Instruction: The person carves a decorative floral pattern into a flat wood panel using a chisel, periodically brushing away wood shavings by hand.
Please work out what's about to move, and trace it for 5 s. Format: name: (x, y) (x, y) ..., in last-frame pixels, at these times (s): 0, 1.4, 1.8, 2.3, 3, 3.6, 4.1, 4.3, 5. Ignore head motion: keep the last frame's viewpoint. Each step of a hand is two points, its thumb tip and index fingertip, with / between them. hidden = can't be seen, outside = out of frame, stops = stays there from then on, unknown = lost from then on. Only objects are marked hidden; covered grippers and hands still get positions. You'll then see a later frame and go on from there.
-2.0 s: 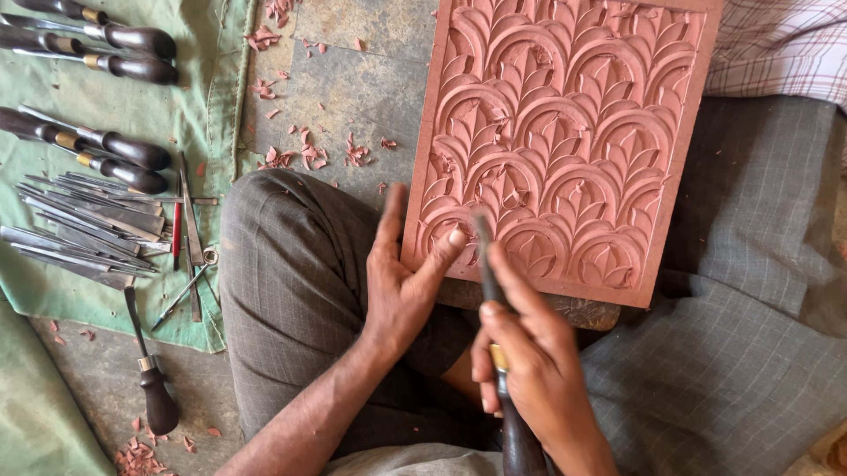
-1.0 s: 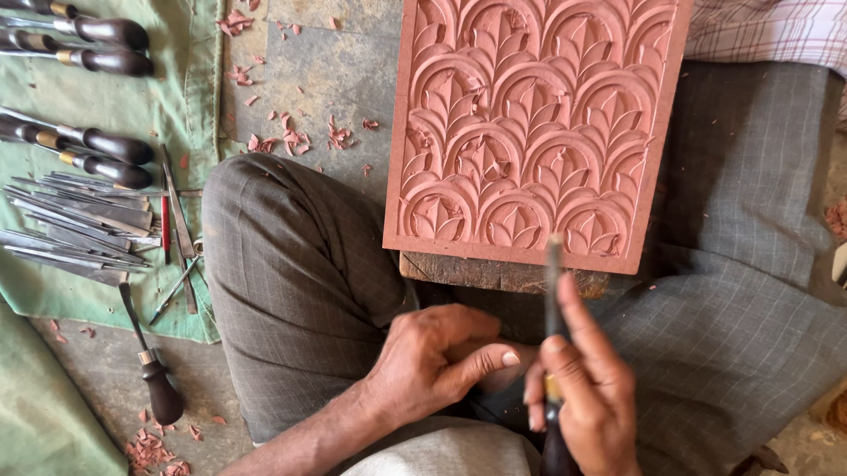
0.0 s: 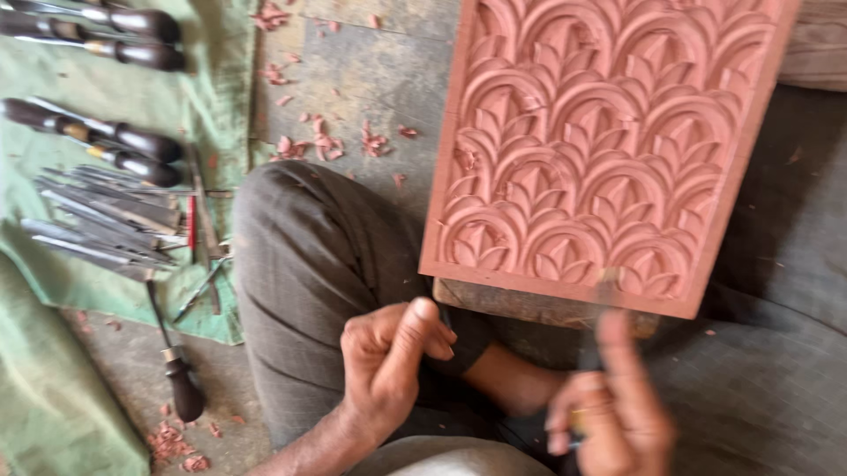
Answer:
dark-handled chisel with brass ferrule: (580, 420) (649, 392) (574, 392) (572, 390) (570, 379) (577, 375) (581, 380) (582, 377) (582, 366)
carved reddish wood panel: (602, 145) (602, 145) (630, 116) (629, 112) (627, 111) (632, 109) (629, 105) stops
left hand: (424, 304)/(440, 347) (552, 306)/(451, 199) (602, 299)/(457, 170) (599, 294)/(460, 170) (595, 285)/(458, 168) (596, 279)/(459, 165) (599, 285)/(458, 167) (595, 281)/(457, 165) (595, 269)/(453, 166)
right hand: (585, 381)/(612, 313) (680, 352)/(689, 308) (585, 346)/(598, 290) (584, 343)/(591, 291) (582, 332)/(591, 278) (583, 328)/(591, 274) (588, 332)/(590, 278) (588, 329)/(591, 275) (591, 317)/(593, 263)

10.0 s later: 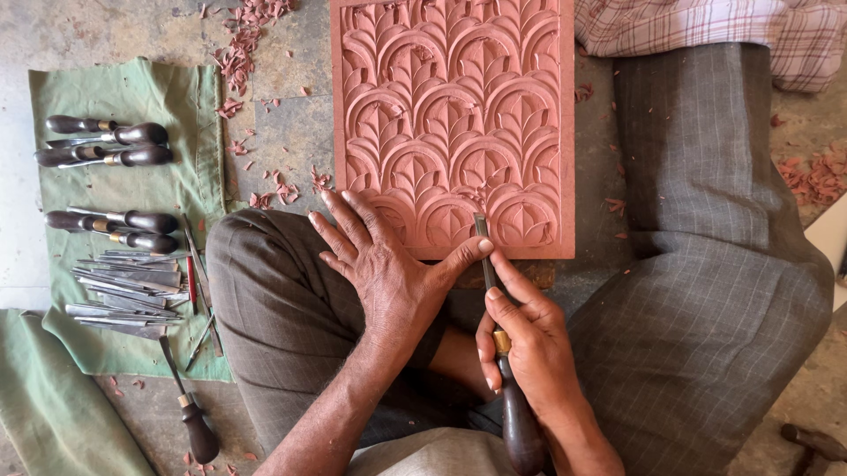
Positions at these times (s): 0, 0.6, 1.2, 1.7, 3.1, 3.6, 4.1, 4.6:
dark-handled chisel with brass ferrule: (502, 342) (500, 344) (495, 351) (490, 331) (501, 344) (505, 340) (493, 318) (511, 346)
right hand: (494, 293)/(489, 245) (492, 300)/(490, 251) (491, 307)/(491, 258) (482, 288)/(481, 240) (492, 298)/(490, 249) (494, 291)/(492, 246) (480, 276)/(470, 229) (500, 299)/(496, 253)

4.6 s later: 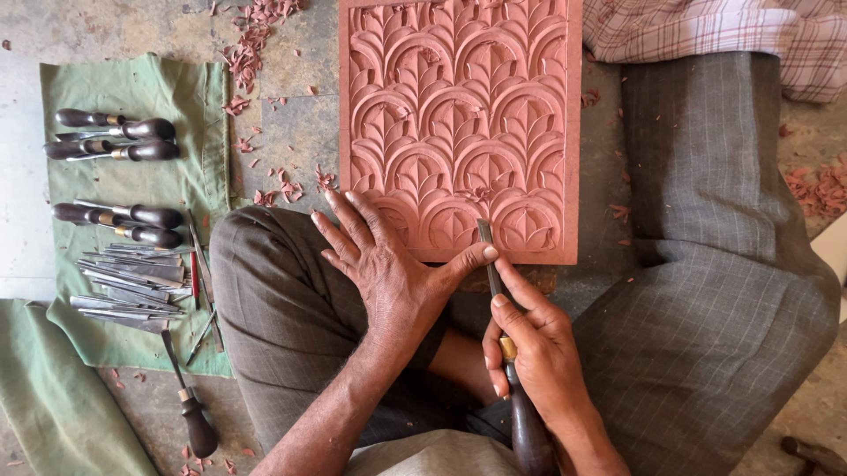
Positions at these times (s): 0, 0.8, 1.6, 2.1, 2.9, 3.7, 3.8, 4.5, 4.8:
dark-handled chisel with brass ferrule: (508, 348) (507, 334) (519, 333) (515, 319) (502, 349) (498, 329) (504, 337) (506, 324) (514, 334)
left hand: (486, 256)/(342, 196) (482, 244)/(343, 195) (483, 244)/(339, 198) (477, 235)/(339, 195) (483, 255)/(342, 197) (474, 241)/(343, 195) (479, 247)/(341, 197) (476, 238)/(343, 194) (483, 246)/(342, 195)
right hand: (498, 300)/(496, 255) (491, 284)/(483, 238) (501, 284)/(484, 242) (495, 273)/(479, 232) (494, 304)/(494, 256) (481, 284)/(475, 238) (488, 294)/(483, 248) (486, 281)/(475, 236) (497, 289)/(486, 245)

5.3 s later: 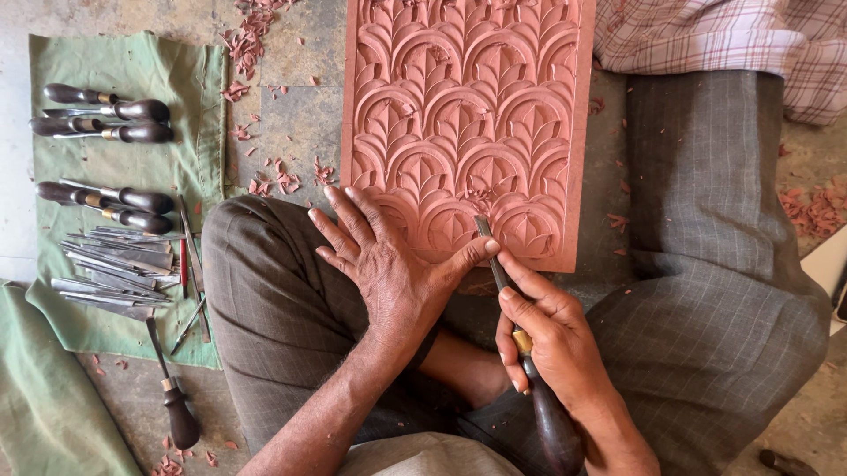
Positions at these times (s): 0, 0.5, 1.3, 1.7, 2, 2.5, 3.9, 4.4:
dark-handled chisel with brass ferrule: (521, 342) (516, 325) (527, 333) (520, 322) (532, 332) (539, 322) (515, 351) (517, 355)
right hand: (507, 293)/(493, 249) (496, 280)/(481, 236) (509, 284)/(491, 242) (501, 277)/(484, 235) (512, 284)/(493, 242) (513, 276)/(492, 237) (503, 307)/(498, 258) (504, 308)/(498, 259)

